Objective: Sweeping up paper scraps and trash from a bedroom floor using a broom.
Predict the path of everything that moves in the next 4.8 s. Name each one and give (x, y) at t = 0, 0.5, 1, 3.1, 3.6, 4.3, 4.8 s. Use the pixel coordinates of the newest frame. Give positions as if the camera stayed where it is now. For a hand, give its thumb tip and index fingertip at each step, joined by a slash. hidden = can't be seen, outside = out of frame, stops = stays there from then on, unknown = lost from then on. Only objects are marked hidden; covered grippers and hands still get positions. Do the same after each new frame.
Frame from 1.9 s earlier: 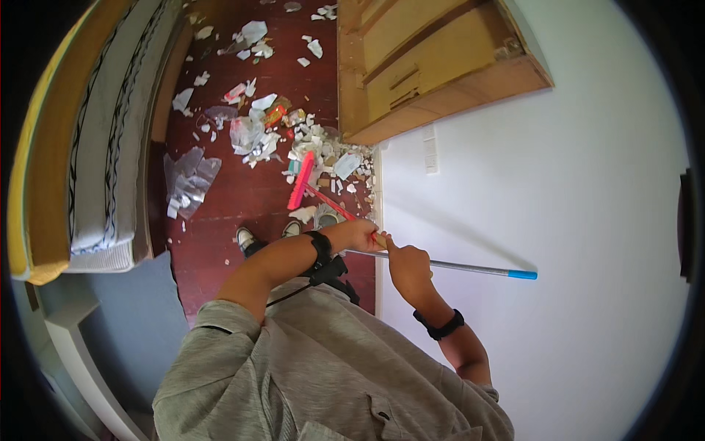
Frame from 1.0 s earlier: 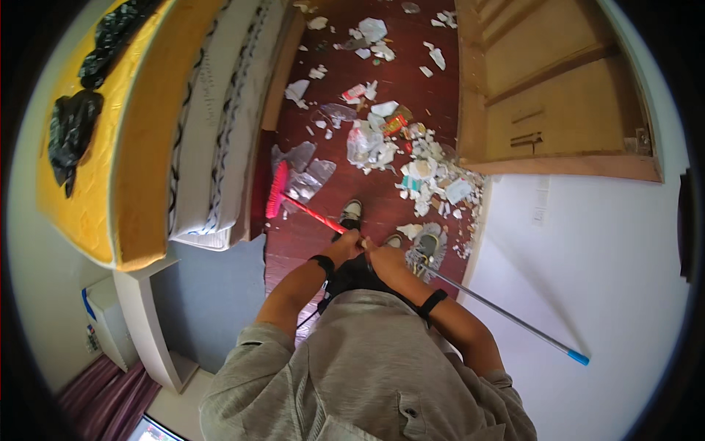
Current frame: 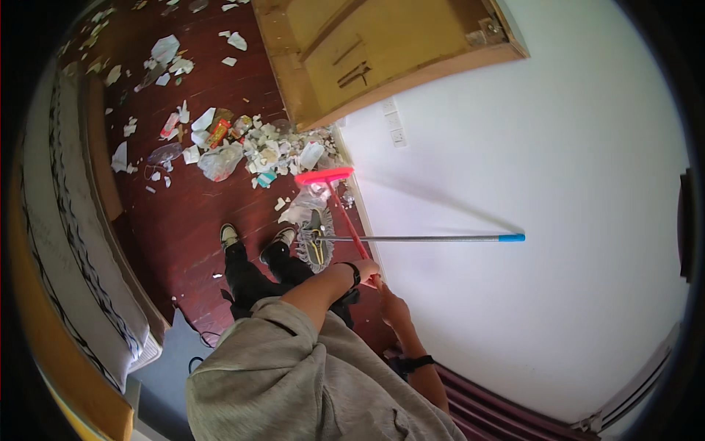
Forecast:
red broom with pink head: (348, 223) (323, 248) (335, 247) (316, 250) (197, 206) (323, 200) (355, 218)
clear plastic wrapping sheet: (312, 196) (340, 173) hidden hidden hidden hidden hidden
crumpled translucent plastic bag: (220, 161) (220, 161) (220, 161) (220, 161) (220, 161) (269, 171) (297, 192)
heap of white paper scraps: (278, 150) (278, 150) (304, 154) (284, 184) (273, 173) (301, 149) (321, 159)
left hand: (377, 285)/(378, 279) (356, 306)/(354, 313) (249, 355)/(272, 322) (281, 385)/(270, 349) (300, 368)/(282, 349) (287, 394)/(268, 368) (257, 339)/(246, 301)
right hand: (383, 299)/(384, 282) (350, 341)/(351, 329) (362, 335)/(366, 321) (372, 312)/(364, 305) (274, 215)/(256, 204) (405, 230)/(394, 220) (429, 264)/(423, 262)

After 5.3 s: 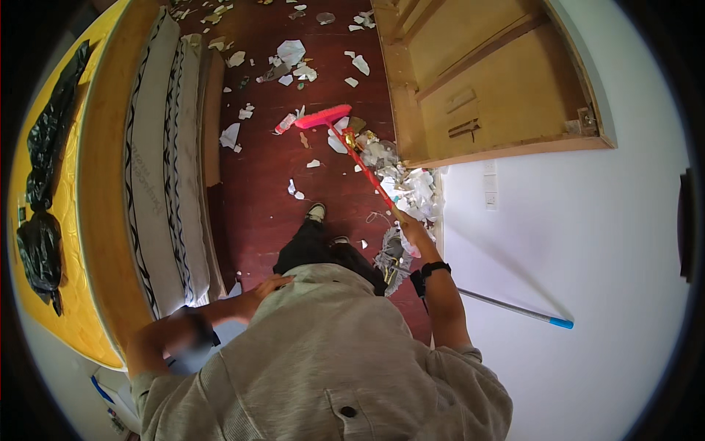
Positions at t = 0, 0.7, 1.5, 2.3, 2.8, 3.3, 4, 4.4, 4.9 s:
red broom with pink head: (359, 163) (360, 229) (275, 140) (355, 202) (359, 236) (372, 225) (245, 153) (267, 86) outside
left hand: (279, 324)/(286, 282) (280, 316)/(293, 266) (234, 292)/(246, 264) (382, 250)/(385, 253) (383, 256)/(381, 259) (407, 229)/(408, 235) (269, 129)/(270, 127) (271, 75)/(272, 70) outside
right hand: (399, 222)/(396, 211) (419, 301)/(420, 302) (333, 168)/(333, 164) (406, 290)/(406, 269) (403, 285)/(404, 272) (449, 295)/(449, 276) (379, 95)/(379, 82) outside outside

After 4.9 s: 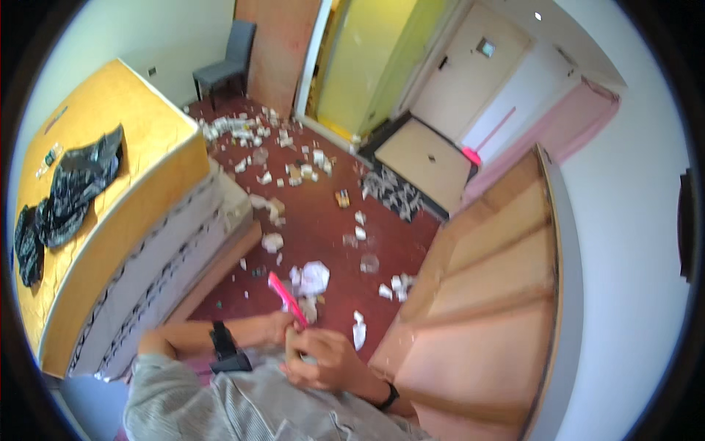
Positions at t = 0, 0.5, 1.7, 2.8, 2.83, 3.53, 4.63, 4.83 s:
red broom with pink head: (294, 314) (319, 200) (261, 54) (189, 53) (188, 53) (176, 64) (186, 81) (192, 78)
bunch of torn paper and cardboard scraps: (237, 129) (237, 129) (237, 129) (237, 129) (237, 129) (237, 129) (184, 94) (188, 90)
left hand: (305, 319)/(303, 320) (341, 223)/(341, 226) (267, 70)/(268, 74) (189, 53)/(190, 54) (187, 53)/(188, 54) (177, 47)/(175, 54) (194, 60)/(193, 62) (200, 56)/(199, 57)
right hand: (286, 365)/(293, 360) (343, 207)/(359, 189) (286, 33)/(277, 38) (220, 5)/(218, 7) (218, 6)/(215, 8) (175, 77)/(174, 80) (189, 97)/(187, 102) (195, 94)/(191, 100)

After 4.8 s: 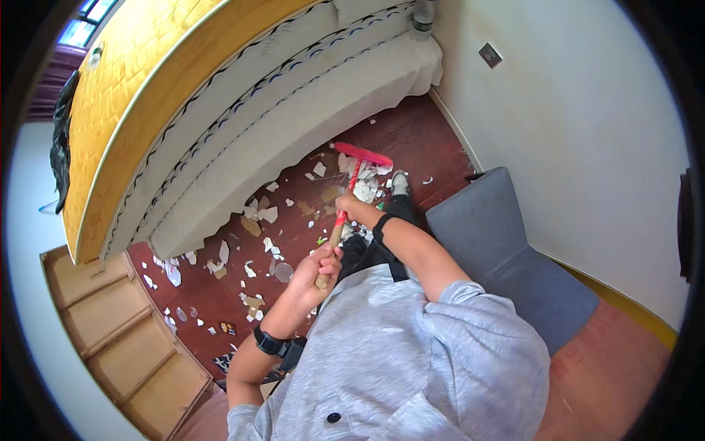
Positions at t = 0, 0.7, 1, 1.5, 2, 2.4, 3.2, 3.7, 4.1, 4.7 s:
red broom with pink head: (347, 201) (389, 214) (334, 230) (299, 223) (208, 291) (233, 272) (271, 250) (401, 140) (328, 207) (280, 283)
bunch of torn paper and cardboard scraps: (365, 182) (370, 186) (345, 203) (296, 212) (196, 269) (236, 258) stops
left hand: (329, 248)/(333, 245) (357, 261)/(360, 256) (311, 279)/(316, 279) (260, 272)/(266, 274) (197, 344)/(201, 341) (203, 310)/(208, 309) (262, 276)/(265, 279) (384, 162)/(392, 163) (320, 263)/(331, 257) (264, 341)/(273, 336)
right hand: (337, 203)/(341, 189) (364, 228)/(360, 228) (316, 245)/(316, 251) (298, 231)/(300, 234) (226, 304)/(230, 308) (251, 260)/(254, 260) (276, 248)/(286, 254) (386, 145)/(389, 150) (323, 226)/(330, 226) (287, 271)/(296, 277)

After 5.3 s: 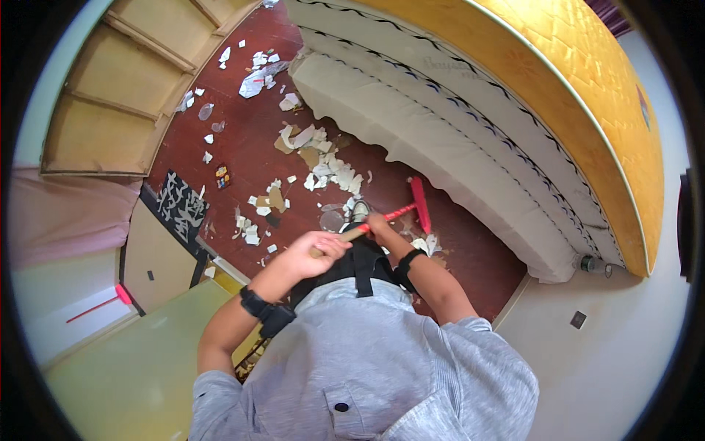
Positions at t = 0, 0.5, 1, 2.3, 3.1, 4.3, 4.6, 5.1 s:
red broom with pink head: (381, 220) (274, 164) (340, 224) (329, 268) (332, 259) (237, 124) (204, 90) (191, 84)
bunch of torn paper and cardboard scraps: (321, 158) (317, 155) (326, 162) (326, 162) (326, 162) (292, 144) (265, 127) (233, 84)
left hand: (336, 237)/(350, 244) (241, 207)/(251, 212) (288, 220)/(287, 232) (260, 154)/(274, 172) (173, 140)/(187, 143) (139, 89)/(157, 87) (153, 79)/(165, 65) (145, 82)/(147, 82)
right hand: (361, 216)/(363, 221) (273, 178)/(272, 184) (341, 223)/(358, 226) (269, 261)/(263, 264) (284, 252)/(280, 250) (224, 110)/(224, 109) (193, 75)/(190, 74) (218, 93)/(214, 93)

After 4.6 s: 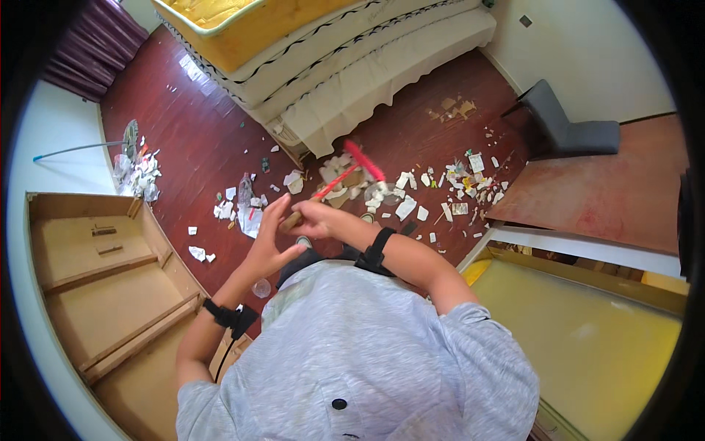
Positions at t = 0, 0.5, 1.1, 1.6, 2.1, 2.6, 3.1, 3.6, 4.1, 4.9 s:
red broom with pink head: (328, 189) (296, 220) (302, 203) (243, 256) (382, 206) (372, 176) (449, 133) (511, 104) (520, 122) (468, 149)
bunch of torn paper and cardboard scraps: (347, 180) (284, 202) (274, 199) (223, 227) (272, 212) (283, 203) (291, 193) stops
left hand: (297, 240)/(290, 208) (280, 271)/(282, 267) (288, 247)/(284, 246) (239, 316)/(227, 316) (360, 272)/(349, 265) (421, 224)/(415, 214) (473, 170)/(471, 153) (509, 121)/(523, 120) (509, 74)/(512, 76) (524, 83)/(524, 89)
right hand: (291, 207)/(284, 214) (298, 212)/(298, 216) (309, 207)/(308, 210) (245, 267)/(246, 270) (362, 218)/(362, 220) (344, 191)/(347, 195) (419, 148)/(426, 153) (486, 119)/(484, 124) (512, 129)/(510, 132) (445, 142)/(426, 153)

